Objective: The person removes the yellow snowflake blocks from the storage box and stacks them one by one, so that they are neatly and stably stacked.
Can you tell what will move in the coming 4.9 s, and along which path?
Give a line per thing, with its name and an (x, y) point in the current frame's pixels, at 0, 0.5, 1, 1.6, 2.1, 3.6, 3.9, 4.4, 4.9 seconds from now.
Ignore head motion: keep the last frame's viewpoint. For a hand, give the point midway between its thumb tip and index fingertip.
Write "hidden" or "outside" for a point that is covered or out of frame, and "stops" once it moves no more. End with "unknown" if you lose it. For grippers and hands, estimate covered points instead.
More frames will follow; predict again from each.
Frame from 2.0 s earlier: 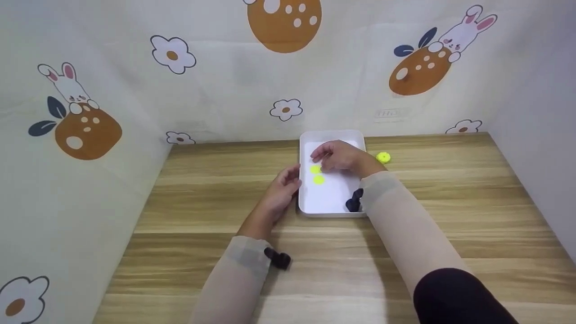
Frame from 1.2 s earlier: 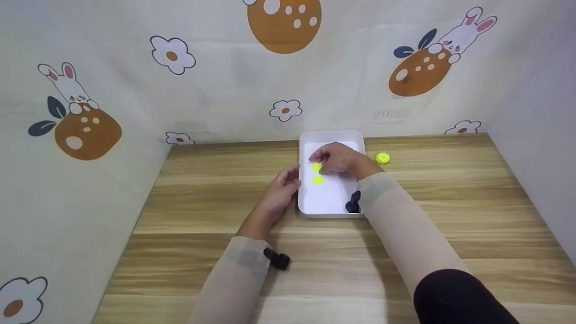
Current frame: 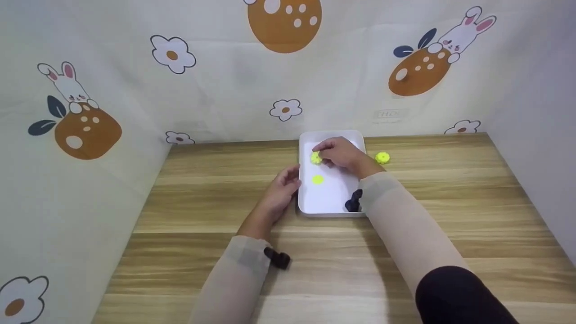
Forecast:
yellow snowflake block: (316, 157) (319, 139) (345, 132) (376, 141) (383, 148) (383, 156) stops
right hand: (314, 156) (317, 137) (344, 130) (375, 140) (383, 145) (385, 155) (386, 155) (382, 148) (348, 140)

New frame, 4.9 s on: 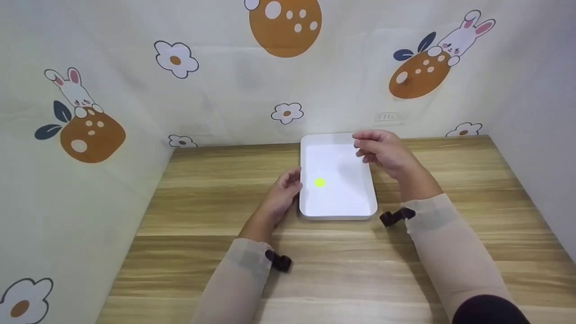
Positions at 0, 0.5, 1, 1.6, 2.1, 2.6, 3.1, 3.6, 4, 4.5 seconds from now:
yellow snowflake block: (319, 183) (319, 183) (319, 183) (319, 183) (319, 183) (318, 180) (317, 176) (318, 173) (317, 165) (324, 147)
right hand: (350, 143) (318, 141) (310, 158) (314, 179) (317, 183) (318, 183) (317, 179) (314, 171) (314, 163) (322, 145)

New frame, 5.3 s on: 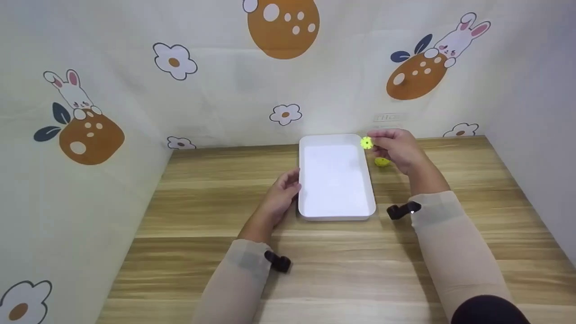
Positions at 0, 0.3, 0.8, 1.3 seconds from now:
yellow snowflake block: (366, 142) (379, 146) (384, 151) (384, 156)
right hand: (366, 140) (378, 143) (384, 150) (384, 156)

